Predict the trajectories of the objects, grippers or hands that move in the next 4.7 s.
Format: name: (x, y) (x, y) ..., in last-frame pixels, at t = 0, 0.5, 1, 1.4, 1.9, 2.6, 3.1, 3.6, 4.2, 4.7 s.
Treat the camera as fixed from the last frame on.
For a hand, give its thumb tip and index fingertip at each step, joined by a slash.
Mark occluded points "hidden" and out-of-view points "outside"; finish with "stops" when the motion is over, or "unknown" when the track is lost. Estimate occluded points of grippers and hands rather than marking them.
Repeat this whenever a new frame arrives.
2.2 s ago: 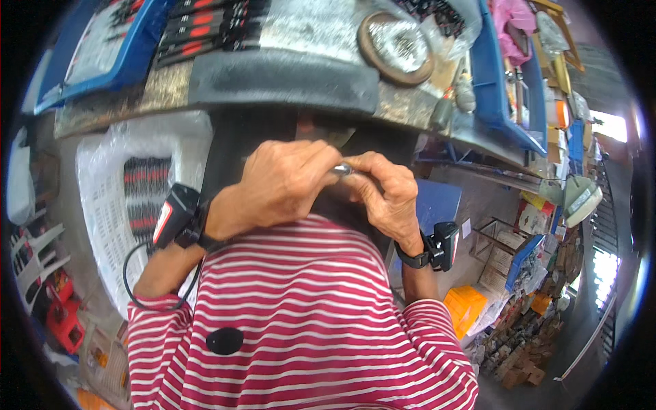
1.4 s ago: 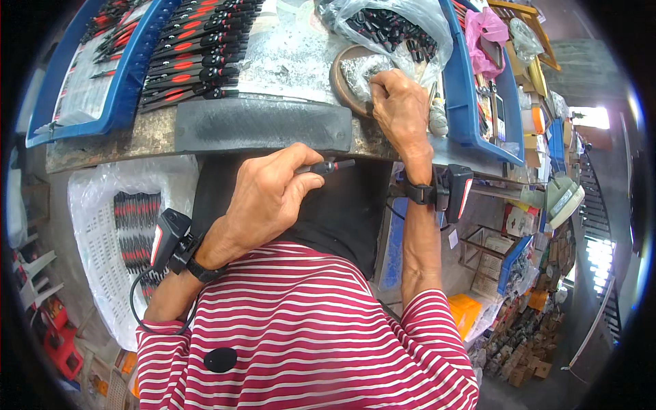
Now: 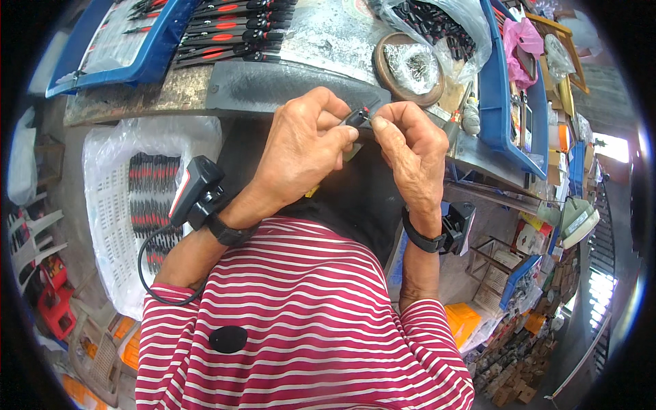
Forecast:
black and red folding propeller with hub: (355, 120) (354, 126) (356, 138) (347, 159) (343, 172) (342, 191) (342, 196) (335, 177) (335, 180) (333, 168)
left hand: (353, 131)/(346, 118) (349, 134)/(345, 123) (350, 147)/(350, 138) (330, 165)/(337, 151) (336, 182)/(339, 164) (331, 198)/(338, 180) (330, 202)/(336, 187) (327, 184)/(327, 173) (328, 186)/(326, 174) (327, 174)/(324, 164)
right hand: (377, 122)/(377, 123) (370, 124)/(378, 127) (377, 141)/(387, 131) (351, 169)/(357, 150) (345, 184)/(353, 162) (341, 203)/(352, 178) (342, 205)/(352, 184) (339, 180)/(345, 173) (339, 184)/(346, 174) (339, 171)/(344, 166)

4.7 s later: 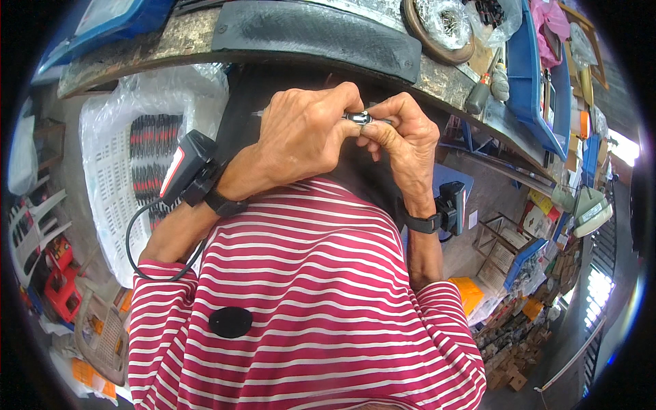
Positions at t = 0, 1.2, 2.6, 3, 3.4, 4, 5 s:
black and red folding propeller with hub: (357, 118) (359, 115) (361, 121) (367, 120) (363, 125) (367, 109) (365, 104)
left hand: (349, 125)/(347, 114) (348, 124)/(344, 115) (363, 130)/(355, 120) (366, 119)/(359, 118) (366, 114)/(359, 121) (368, 108)/(359, 107) (354, 111)/(359, 102)
right hand: (363, 121)/(369, 117) (364, 112)/(362, 112) (380, 114)/(372, 110) (378, 115)/(368, 111) (377, 110)/(367, 110) (437, 67)/(431, 65) (445, 26)/(446, 31)

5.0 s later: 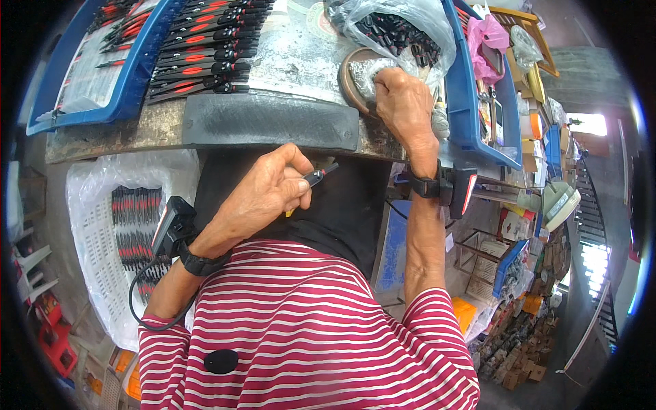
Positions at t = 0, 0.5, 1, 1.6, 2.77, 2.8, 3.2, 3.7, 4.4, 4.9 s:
black and red folding propeller with hub: (314, 177) (316, 172) (313, 168) (313, 169) (308, 180) (309, 181) (312, 184) (312, 195) (308, 203) (307, 206)
tiny metal pin: hidden (390, 79) (353, 144) (324, 167) hidden hidden hidden hidden hidden hidden
left hand: (305, 185)/(309, 176) (313, 177)/(312, 171) (312, 171)/(311, 167) (310, 176)/(311, 169) (306, 185)/(308, 181) (306, 186)/(308, 182) (312, 185)/(308, 188) (312, 187)/(306, 196) (313, 190)/(310, 198) (313, 193)/(309, 203)
right hand: (382, 82)/(383, 86) (392, 83)/(394, 85) (361, 144)/(358, 142) (328, 170)/(330, 168) (328, 172)/(322, 170) (329, 172)/(321, 169) (321, 176)/(315, 172) (322, 181)/(312, 182) (325, 179)/(316, 185) (326, 180)/(317, 189)

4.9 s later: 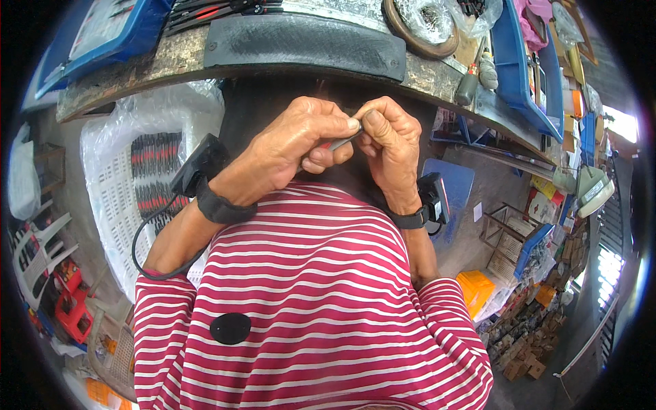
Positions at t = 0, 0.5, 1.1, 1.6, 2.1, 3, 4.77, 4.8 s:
black and red folding propeller with hub: (346, 138) (342, 141) (346, 136) (352, 131) (353, 128) (353, 123) outside outside
left hand: (354, 123)/(348, 135) (357, 122)/(351, 134) (355, 126)/(347, 132) (356, 134)/(354, 130) (354, 133)/(351, 125) (350, 128)/(348, 122) outside outside
right hand: (369, 110)/(358, 120) (370, 110)/(355, 119) (367, 114)/(355, 119) (374, 113)/(360, 116) (376, 111)/(362, 113) (371, 110)/(360, 108) outside outside

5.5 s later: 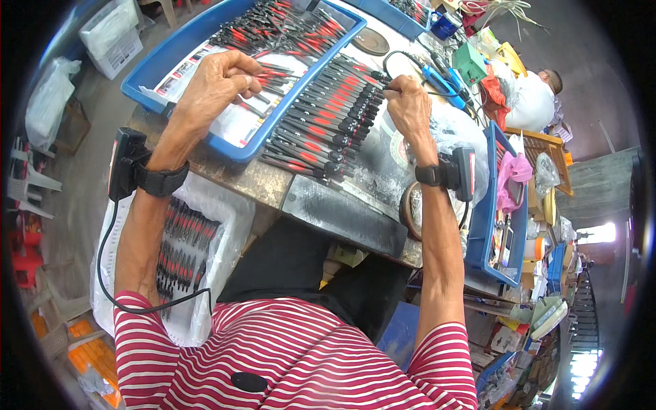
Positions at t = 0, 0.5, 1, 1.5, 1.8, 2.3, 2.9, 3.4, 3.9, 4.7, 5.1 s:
black and red propeller blade: hidden hidden hidden hidden hidden (271, 76) (286, 91) (355, 217) (357, 237) (365, 242) (389, 241)
black and red propeller blade: hidden hidden hidden hidden hidden hidden hidden hidden hidden (498, 222) (510, 235)
left hand: (253, 76)/(260, 72) (251, 90)/(260, 83) (244, 73)/(255, 69) (248, 89)/(260, 85) (247, 91)/(254, 85) (254, 89)/(255, 82) (308, 79)/(310, 70) (372, 212)/(362, 186) (373, 234)/(361, 211) (380, 237)/(372, 222) (401, 232)/(398, 225)
right hand: (388, 92)/(392, 89) (379, 81)/(383, 78) (381, 79)/(381, 76) (426, 110)/(428, 106) (458, 203)/(461, 197) (465, 247)/(468, 245) (492, 262)/(492, 258) (497, 238)/(496, 234) (491, 232)/(490, 230) (495, 234)/(499, 229) (507, 253)/(505, 244)

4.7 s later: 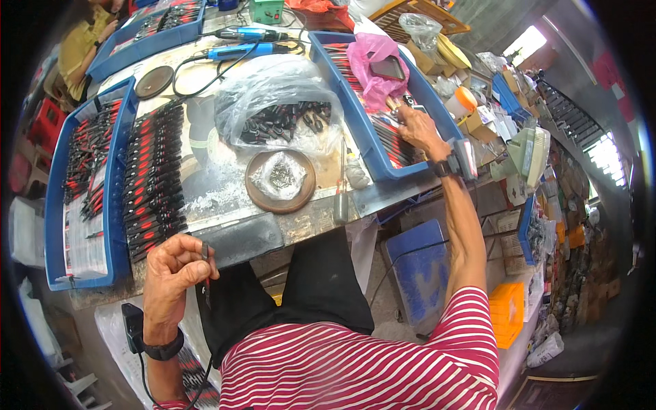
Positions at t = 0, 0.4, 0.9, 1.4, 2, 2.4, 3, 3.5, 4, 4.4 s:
black and red propeller blade: (206, 277) (216, 264) (228, 254) (231, 274) (242, 278) (246, 273) (257, 282) (258, 242) (242, 246) (237, 247)
black and red propeller blade: (396, 112) (379, 128) (270, 242) (246, 265) (252, 275) (252, 279) (261, 285) (263, 239) (247, 246) (242, 247)
left hand: (209, 265)/(206, 252) (217, 249)/(217, 241) (225, 251)/(227, 246) (223, 252)/(224, 246) (234, 247)/(233, 243) (234, 246)/(239, 248) (256, 255)/(260, 259) (261, 246)/(259, 240) (243, 252)/(241, 248) (239, 254)/(238, 248)
right hand: (402, 125)/(403, 117) (393, 149)/(382, 142) (275, 258)/(258, 242) (238, 265)/(236, 236) (241, 266)/(238, 230) (247, 245)/(240, 229) (260, 246)/(256, 242) (271, 223)/(266, 221) (316, 119)/(319, 113) (313, 121)/(321, 114)

